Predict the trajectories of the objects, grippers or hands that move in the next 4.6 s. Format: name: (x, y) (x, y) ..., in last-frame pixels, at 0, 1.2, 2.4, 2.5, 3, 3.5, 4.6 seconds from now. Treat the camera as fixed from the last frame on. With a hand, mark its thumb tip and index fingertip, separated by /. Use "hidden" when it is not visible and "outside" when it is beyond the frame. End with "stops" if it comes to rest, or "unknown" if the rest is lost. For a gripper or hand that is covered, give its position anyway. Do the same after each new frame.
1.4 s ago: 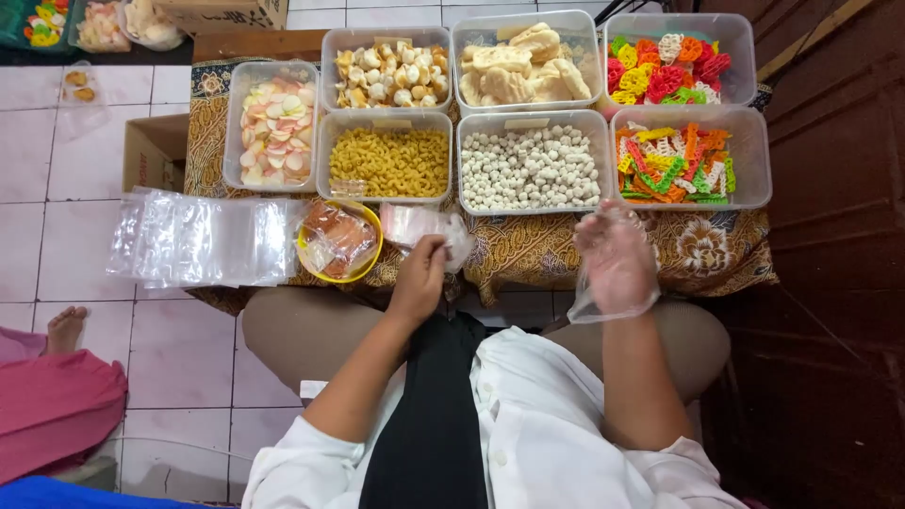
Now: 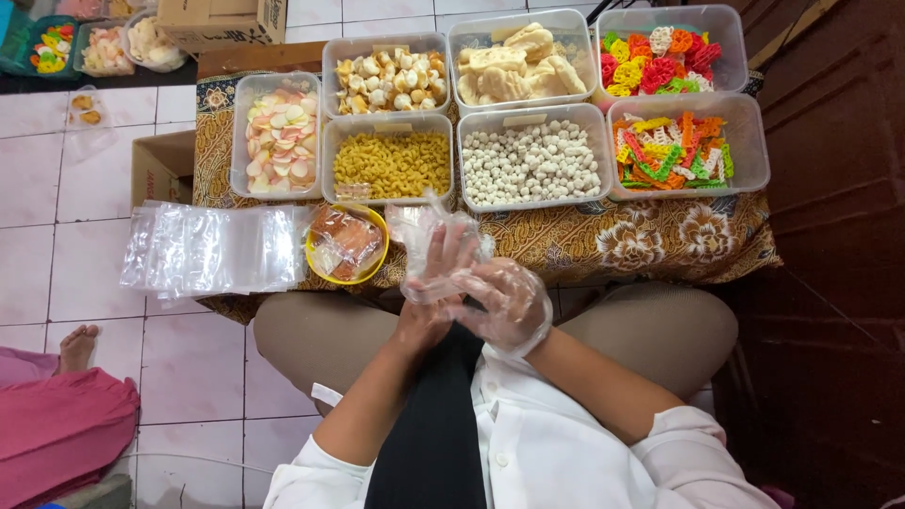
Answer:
small clear plastic bag: hidden hidden hidden hidden (417, 236) (432, 234) (508, 240)
left hand: (425, 292)/(437, 225) (353, 248)/(397, 193) (366, 261)/(356, 239) (388, 253)/(357, 223) (411, 232)/(404, 226) (449, 241)/(450, 237) (418, 216)/(405, 205)
right hand: (445, 306)/(453, 280) (422, 345)/(417, 339) (436, 231)/(440, 224) (434, 231)/(437, 225) (431, 240)/(428, 236) (436, 240)/(429, 234) (511, 246)/(510, 241)

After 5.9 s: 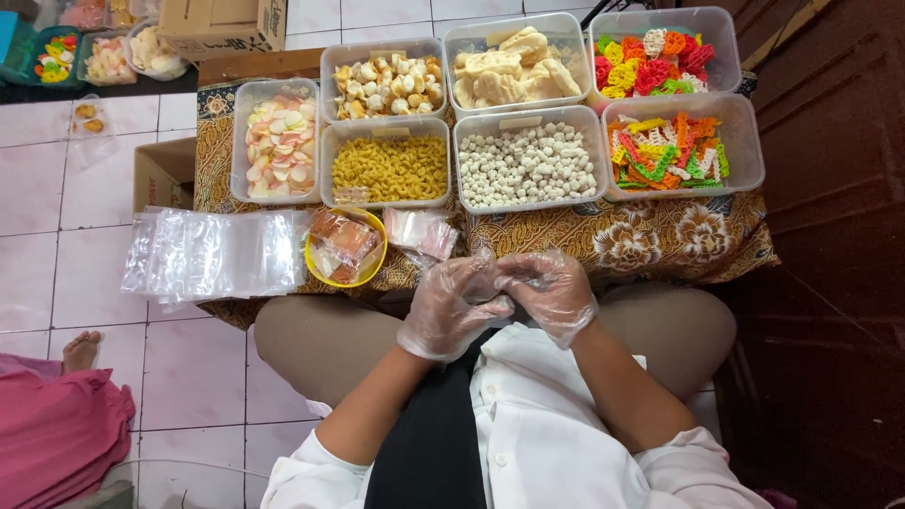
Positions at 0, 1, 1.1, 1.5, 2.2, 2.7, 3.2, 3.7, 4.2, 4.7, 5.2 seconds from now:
small clear plastic bag: (495, 269) (491, 296) (488, 309) (516, 289) (495, 275) (486, 257) (491, 264) (501, 276) (500, 283) (490, 283) (475, 275)
left hand: (505, 308)/(499, 261) (499, 337)/(499, 316) (512, 340)/(499, 325) (516, 312)/(521, 308) (502, 283)/(498, 280) (493, 269)/(479, 295) (506, 295)/(510, 256) (498, 285)/(513, 285) (504, 292)/(513, 301) (494, 293)/(496, 286) (480, 298)/(472, 290)
right hand: (500, 280)/(500, 268) (490, 299)/(494, 297) (491, 305)/(491, 303) (511, 294)/(512, 292) (496, 292)/(501, 272) (497, 258)/(504, 259) (497, 279)/(500, 274) (497, 296)/(492, 275) (488, 297)/(489, 291) (485, 304)/(477, 304) (477, 291)/(485, 303)

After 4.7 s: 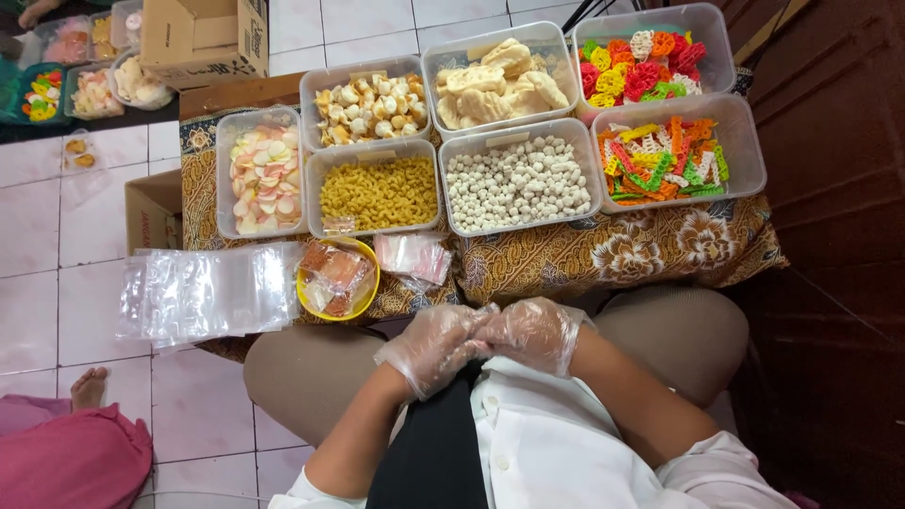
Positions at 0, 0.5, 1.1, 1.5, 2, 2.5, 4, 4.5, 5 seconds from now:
clear plastic tub of small white balls: (519, 178) (519, 178) (521, 212) stops
small clear plastic bag: (485, 320) (469, 310) (437, 290) (478, 252) (494, 234) (485, 235) (505, 230) (501, 234) (503, 239)
left hand: (489, 334)/(491, 323) (476, 334)/(468, 324) (448, 303)/(439, 273) (501, 266)/(487, 229) (495, 242)/(509, 220) (511, 242)/(493, 212) (525, 240)/(503, 220) (517, 248)/(511, 219) (509, 257)/(521, 232)
right hand: (481, 341)/(473, 341) (472, 329)/(481, 339) (512, 269)/(516, 255) (525, 210)/(540, 208) (516, 226)/(516, 211) (540, 237)/(532, 223) (524, 214)/(528, 207) (573, 197)/(560, 197) (542, 201)/(539, 198)

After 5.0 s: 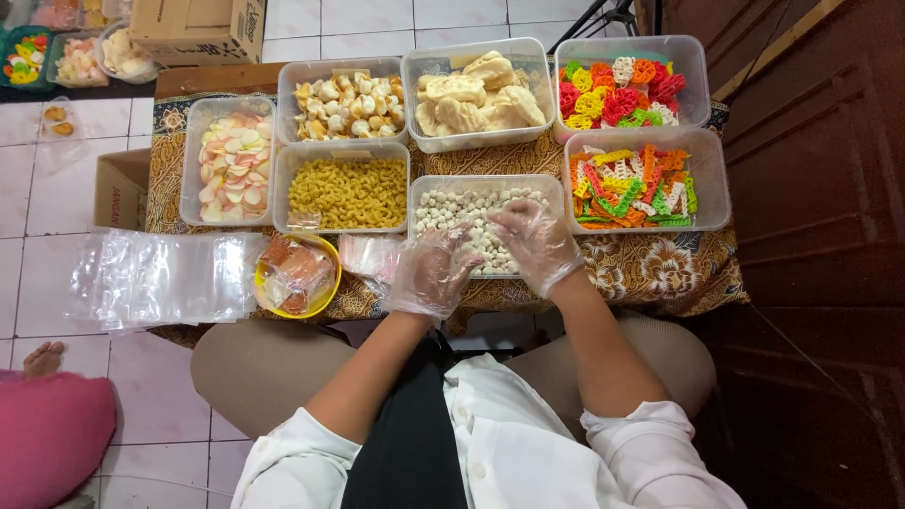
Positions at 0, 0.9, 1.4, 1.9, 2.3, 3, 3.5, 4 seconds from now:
left hand: (470, 268)/(483, 244) (475, 261)/(466, 248) (459, 263)/(483, 247) (470, 255)/(474, 235) (475, 259)/(476, 231) (477, 252)/(463, 256) (481, 247)/(464, 243) (471, 256)/(463, 250)
right hand: (505, 215)/(503, 212) (539, 226)/(515, 217) (492, 228)/(490, 227) (540, 262)/(509, 250) (491, 248)/(502, 246) (494, 237)/(500, 223) (486, 240)/(496, 240) (498, 224)/(487, 216)

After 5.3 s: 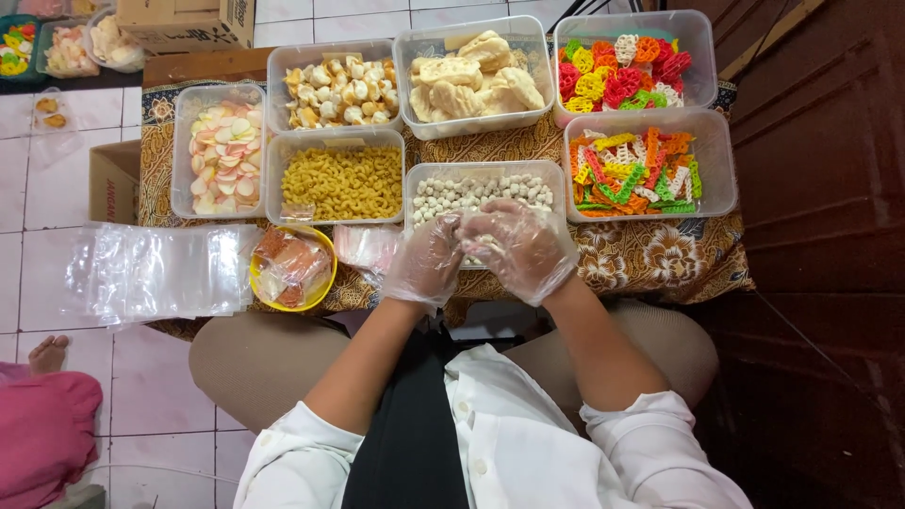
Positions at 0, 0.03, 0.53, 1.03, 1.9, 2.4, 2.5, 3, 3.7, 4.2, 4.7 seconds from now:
left hand: (469, 237)/(465, 238) (466, 242)/(465, 241) (463, 230)/(453, 243) (475, 238)/(461, 240) (445, 228)/(461, 239) (473, 232)/(460, 216) stops
right hand: (470, 232)/(470, 214) (461, 240)/(464, 219) (480, 214)/(480, 201) (490, 242)/(483, 233) (516, 239)/(495, 235) (480, 227)/(495, 223) (485, 219)/(491, 217) (491, 207)/(495, 204) (482, 211)/(491, 205) (473, 224)/(474, 216) (461, 221)/(463, 219)

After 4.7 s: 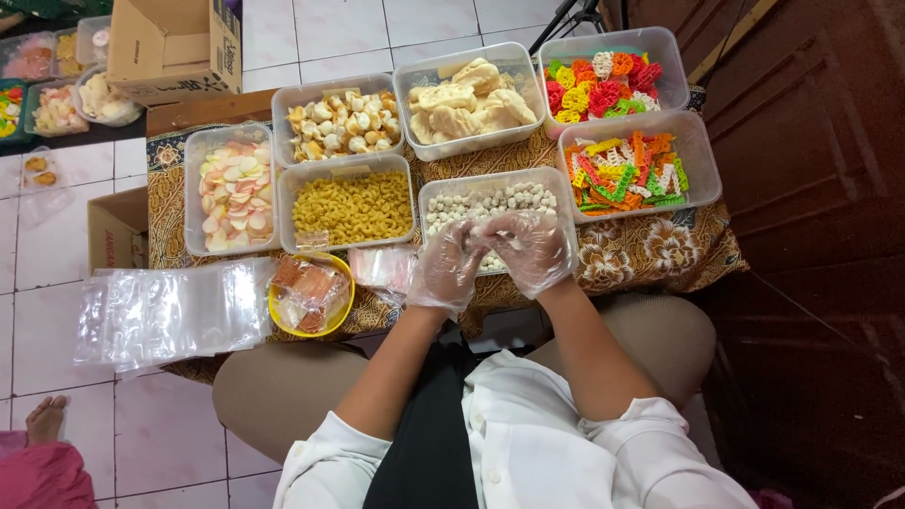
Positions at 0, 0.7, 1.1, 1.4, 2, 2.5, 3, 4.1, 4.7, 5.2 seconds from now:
small clear plastic bag: (481, 243) (481, 237) (487, 244) (490, 244) (491, 254) (494, 264) (492, 290) (492, 269) (469, 262) (478, 249)
left hand: (487, 243)/(472, 229) (467, 252)/(467, 225) (495, 274)/(478, 241) (497, 268)/(478, 246) (485, 267)/(477, 256) (495, 271)/(497, 255) (488, 260)/(503, 252) (488, 270)/(490, 247) (488, 252)/(483, 247) (480, 240)/(475, 252)
right hand: (478, 228)/(481, 225) (496, 225)/(506, 215) (495, 232)/(511, 227) (509, 232)/(517, 223) (500, 245)/(512, 236) (501, 244)/(514, 239) (487, 281)/(489, 257) (509, 266)/(509, 243) (551, 221)/(519, 212) (493, 246)/(498, 229)

